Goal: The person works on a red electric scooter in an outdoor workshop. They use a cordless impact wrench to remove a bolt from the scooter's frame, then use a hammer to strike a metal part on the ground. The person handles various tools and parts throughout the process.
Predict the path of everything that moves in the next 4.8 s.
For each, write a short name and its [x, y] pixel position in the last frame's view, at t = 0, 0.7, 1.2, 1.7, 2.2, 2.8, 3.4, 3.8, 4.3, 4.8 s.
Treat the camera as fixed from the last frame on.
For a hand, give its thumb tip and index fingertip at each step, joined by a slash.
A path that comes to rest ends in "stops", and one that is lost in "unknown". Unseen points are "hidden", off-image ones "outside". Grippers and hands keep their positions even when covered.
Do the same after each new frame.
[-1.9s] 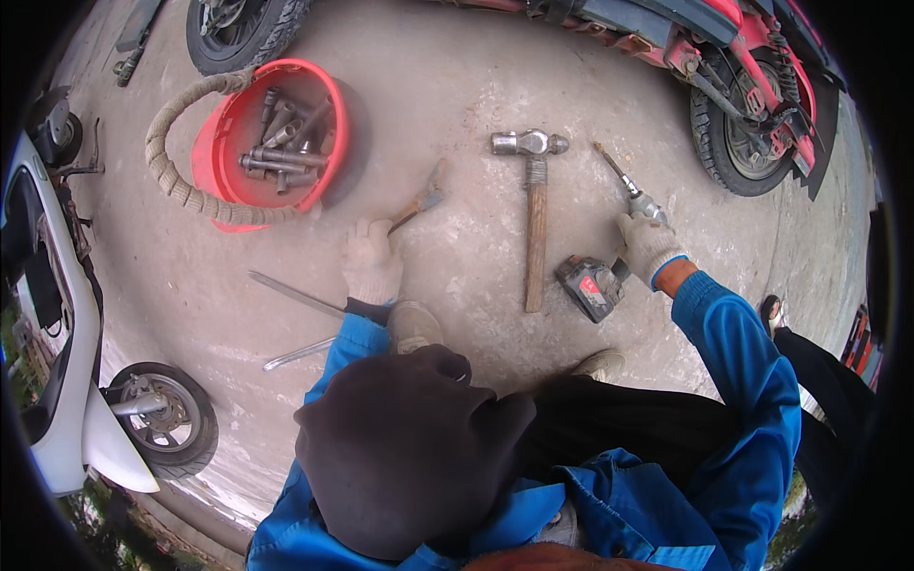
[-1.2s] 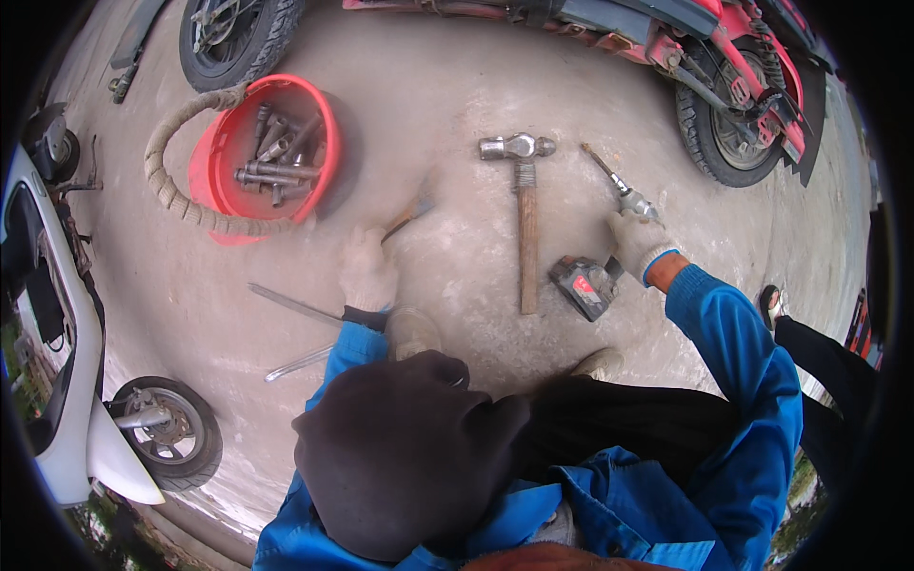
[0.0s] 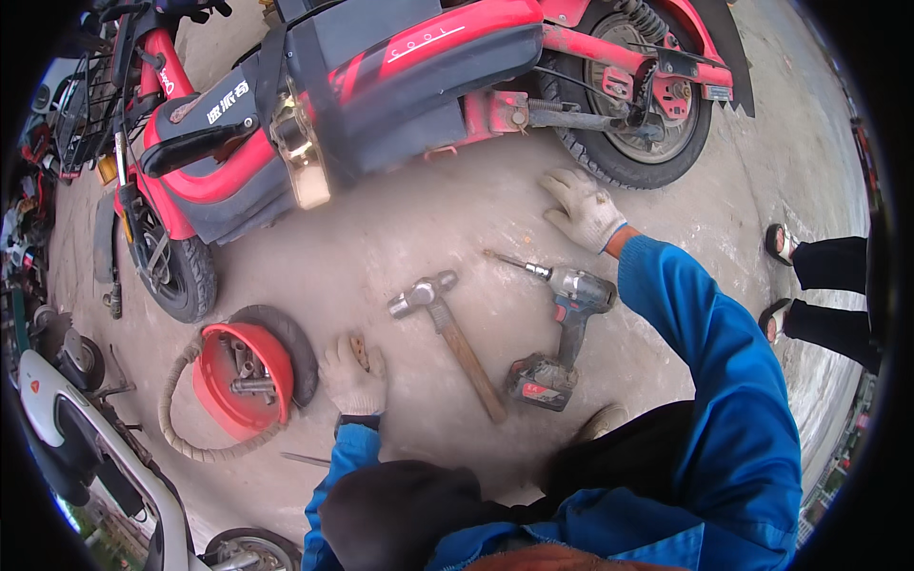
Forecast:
right hand: [553, 213]/[547, 181] [552, 220]/[545, 187] [547, 220]/[543, 187] [544, 218]/[539, 195] [544, 216]/[538, 194] [547, 209]/[541, 179] [561, 208]/[552, 176] [557, 225]/[558, 174] [563, 231]/[564, 182] [560, 233]/[562, 188]

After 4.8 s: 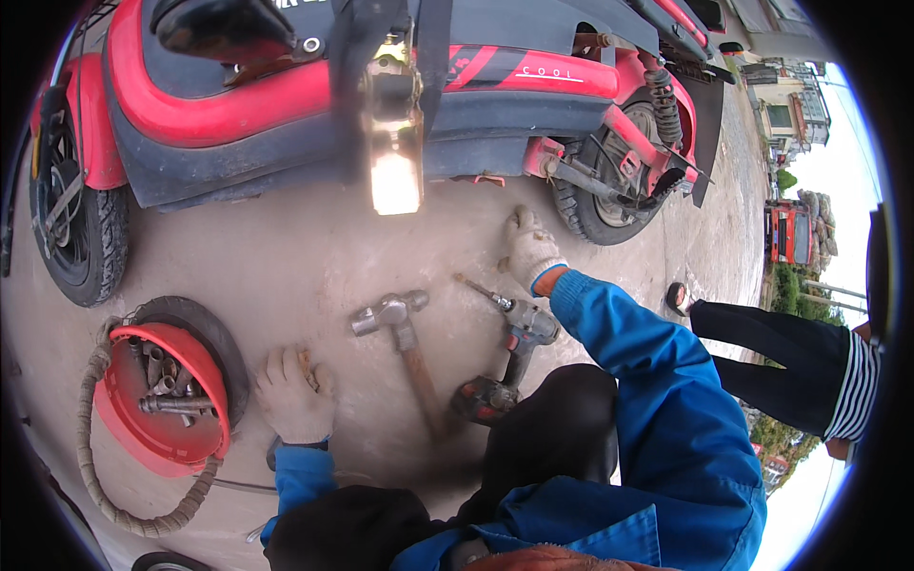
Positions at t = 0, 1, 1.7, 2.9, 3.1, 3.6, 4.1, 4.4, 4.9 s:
left hand: [313, 368]/[293, 348] [307, 360]/[282, 342] [305, 361]/[280, 343] [297, 360]/[271, 342] [297, 360]/[272, 342] [299, 360]/[272, 342] [302, 358]/[277, 346] [304, 358]/[281, 353] [306, 357]/[283, 353]
right hand: [504, 263]/[515, 221] [496, 233]/[500, 211] [492, 235]/[495, 207] [495, 231]/[494, 211] [495, 232]/[493, 213] [497, 235]/[495, 219] [500, 235]/[497, 214] [492, 236]/[496, 204] [488, 241]/[497, 202]

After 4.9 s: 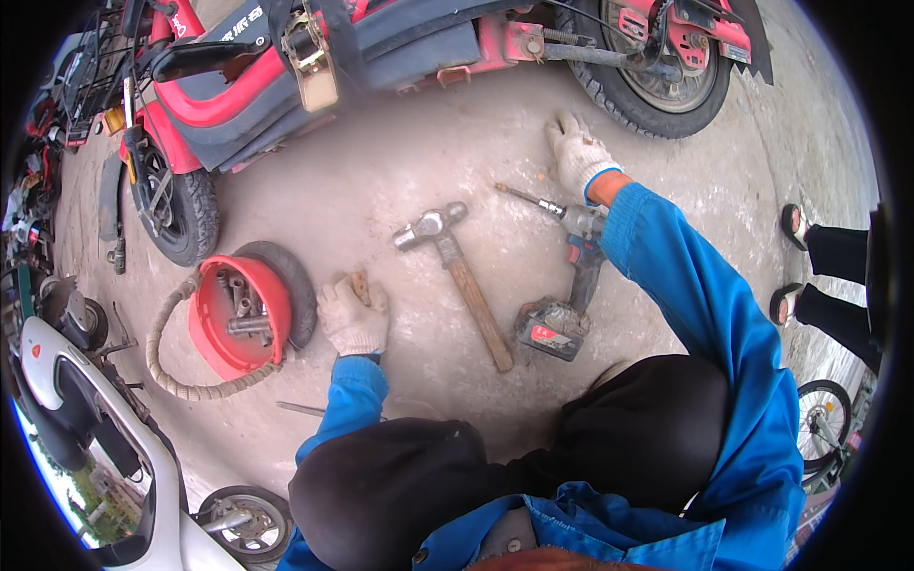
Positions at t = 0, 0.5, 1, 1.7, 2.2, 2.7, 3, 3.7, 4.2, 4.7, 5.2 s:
ball-peen hammer with wooden handle: [463, 277] [463, 277] [463, 277] [463, 277] [463, 277] [463, 277] [463, 277] [463, 277] [463, 277] [463, 277] [451, 253]
left hand: [374, 285]/[352, 282] [374, 284]/[353, 279] [391, 284]/[371, 270] [383, 291]/[365, 283] [350, 224]/[336, 201] [375, 332]/[346, 324] [360, 314]/[347, 314] [370, 296]/[350, 299] [342, 244]/[329, 234] [344, 236]/[331, 214] [312, 175]/[303, 157]
right hand: [556, 162]/[556, 122] [552, 172]/[553, 132] [452, 295]/[449, 273] [364, 311]/[365, 280] [427, 142]/[413, 148] [466, 121]/[454, 119] [479, 143]/[468, 138] [585, 261]/[609, 242] [586, 285]/[607, 281] [487, 314]/[467, 261] [461, 287]/[446, 239]

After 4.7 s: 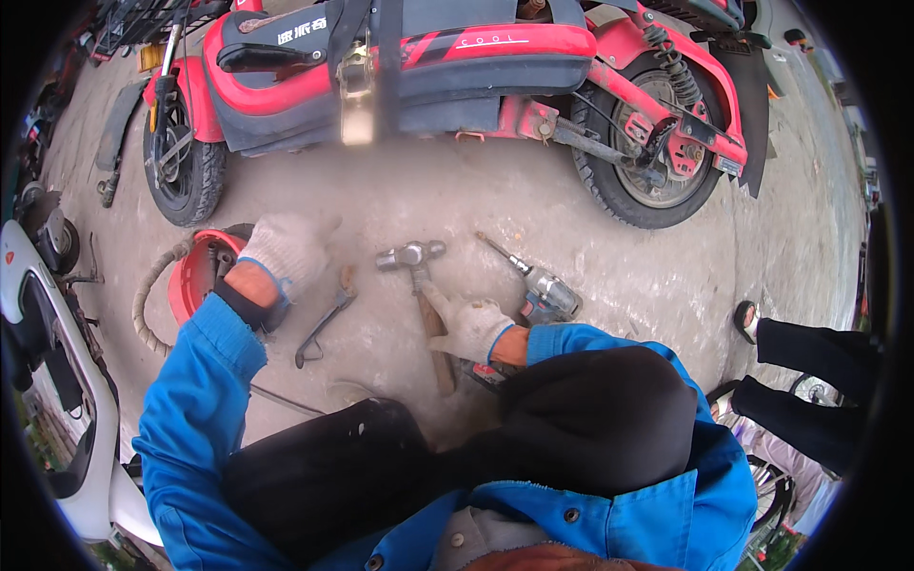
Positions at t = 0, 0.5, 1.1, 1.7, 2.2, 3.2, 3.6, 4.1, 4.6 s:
ball-peen hammer with wooden handle: [428, 305] [419, 284] [513, 255] [532, 242] [555, 224] [528, 307] [529, 300] [534, 307] [545, 287]
left hand: [331, 248]/[324, 225] [322, 194]/[318, 174] [345, 110]/[348, 71] [373, 100]/[375, 63] stops
right hand: [438, 343]/[431, 293] [421, 315]/[417, 269] [528, 286]/[510, 236] [552, 257]/[548, 219] [559, 259]/[564, 229] [549, 295]/[544, 275] [546, 303]/[545, 282] [548, 307]/[546, 289] [548, 300]/[563, 279]

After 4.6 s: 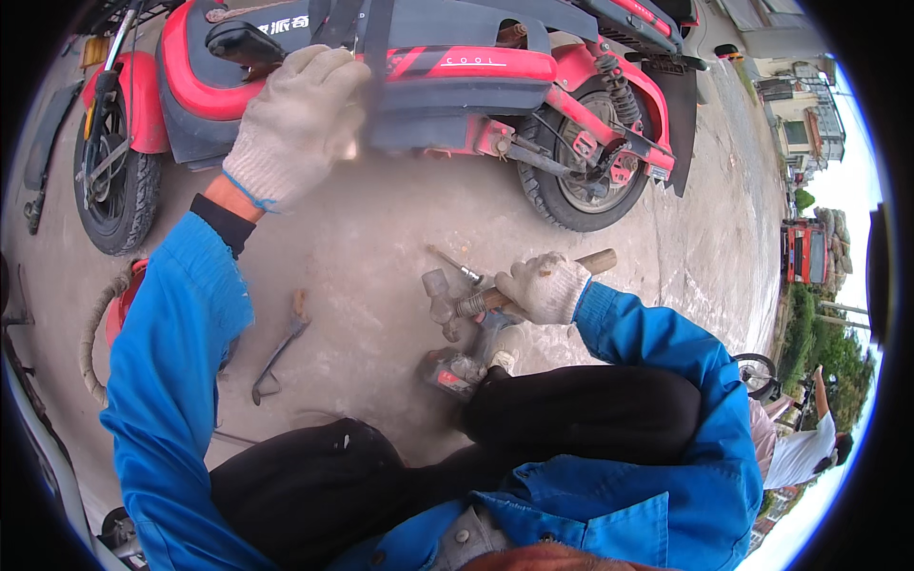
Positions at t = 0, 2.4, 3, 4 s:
ball-peen hammer with wooden handle: [503, 294] [478, 296] [419, 285] [327, 334]
left hand: [342, 107]/[357, 72] [322, 96]/[342, 59] [361, 125]/[367, 71] [417, 496]/[408, 507]
right hand: [504, 306]/[515, 285] [503, 308]/[486, 285] [458, 322]/[441, 277] [450, 457]/[472, 443]

